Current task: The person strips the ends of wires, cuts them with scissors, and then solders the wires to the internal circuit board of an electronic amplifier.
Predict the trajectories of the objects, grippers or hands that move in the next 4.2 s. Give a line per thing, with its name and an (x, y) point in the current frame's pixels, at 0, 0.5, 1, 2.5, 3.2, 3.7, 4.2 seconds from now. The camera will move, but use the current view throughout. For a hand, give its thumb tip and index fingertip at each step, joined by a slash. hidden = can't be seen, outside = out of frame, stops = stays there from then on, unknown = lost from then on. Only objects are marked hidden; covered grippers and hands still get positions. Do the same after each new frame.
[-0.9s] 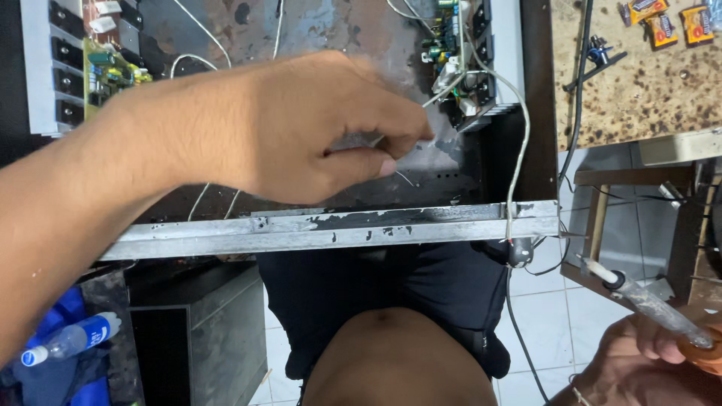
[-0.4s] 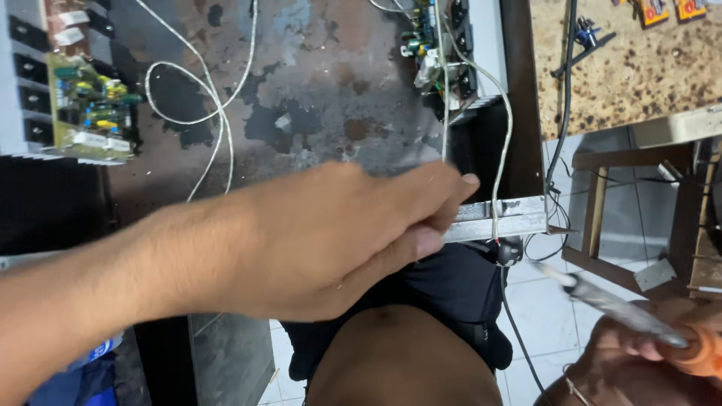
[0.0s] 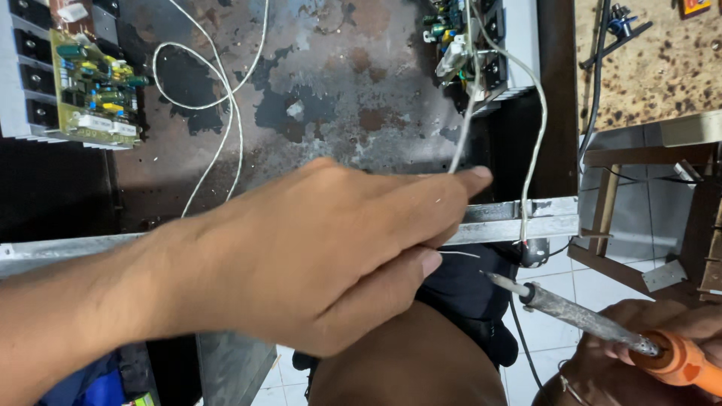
orange-handled soldering iron: (654, 350) (692, 341) (699, 332) (712, 285) (538, 93) (628, 134) (690, 336)
white insulated wire: (466, 124) (483, 128) (517, 126) (507, 109) (521, 202) (533, 130) (486, 118)
thin piece of solder wire: (457, 254) (505, 272) (540, 267) hidden (539, 301) (500, 256) hidden
left hand: (426, 259)/(422, 252) (467, 276)/(463, 288) (517, 347)/(504, 317) (492, 265)/(475, 252) (509, 312)/(483, 298) (467, 253)/(462, 255) (441, 234)/(444, 261)
right hand: (712, 394)/(674, 334) (683, 370)/(687, 335) outside/(696, 327) (712, 341)/outside (570, 246)/(539, 190) (628, 179)/(619, 132) outside/(697, 339)

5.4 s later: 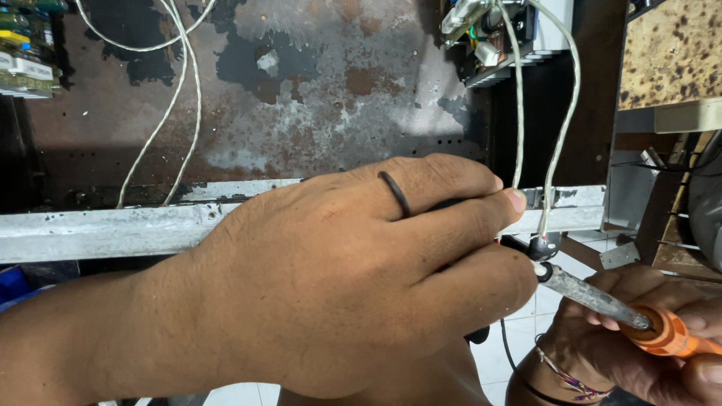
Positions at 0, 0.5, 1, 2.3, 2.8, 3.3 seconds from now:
orange-handled soldering iron: (649, 325) (649, 325) (652, 325) (650, 374) (656, 377) (660, 352)
left hand: (475, 259)/(479, 281) (510, 315)/(484, 282) (518, 329)/(470, 289) (480, 244)/(478, 272) unknown
right hand: (716, 368)/(677, 329) (713, 365)/(675, 329) (709, 366)/(675, 329) (644, 329)/(670, 332) (687, 386)/(700, 364) (713, 405)/(646, 358)

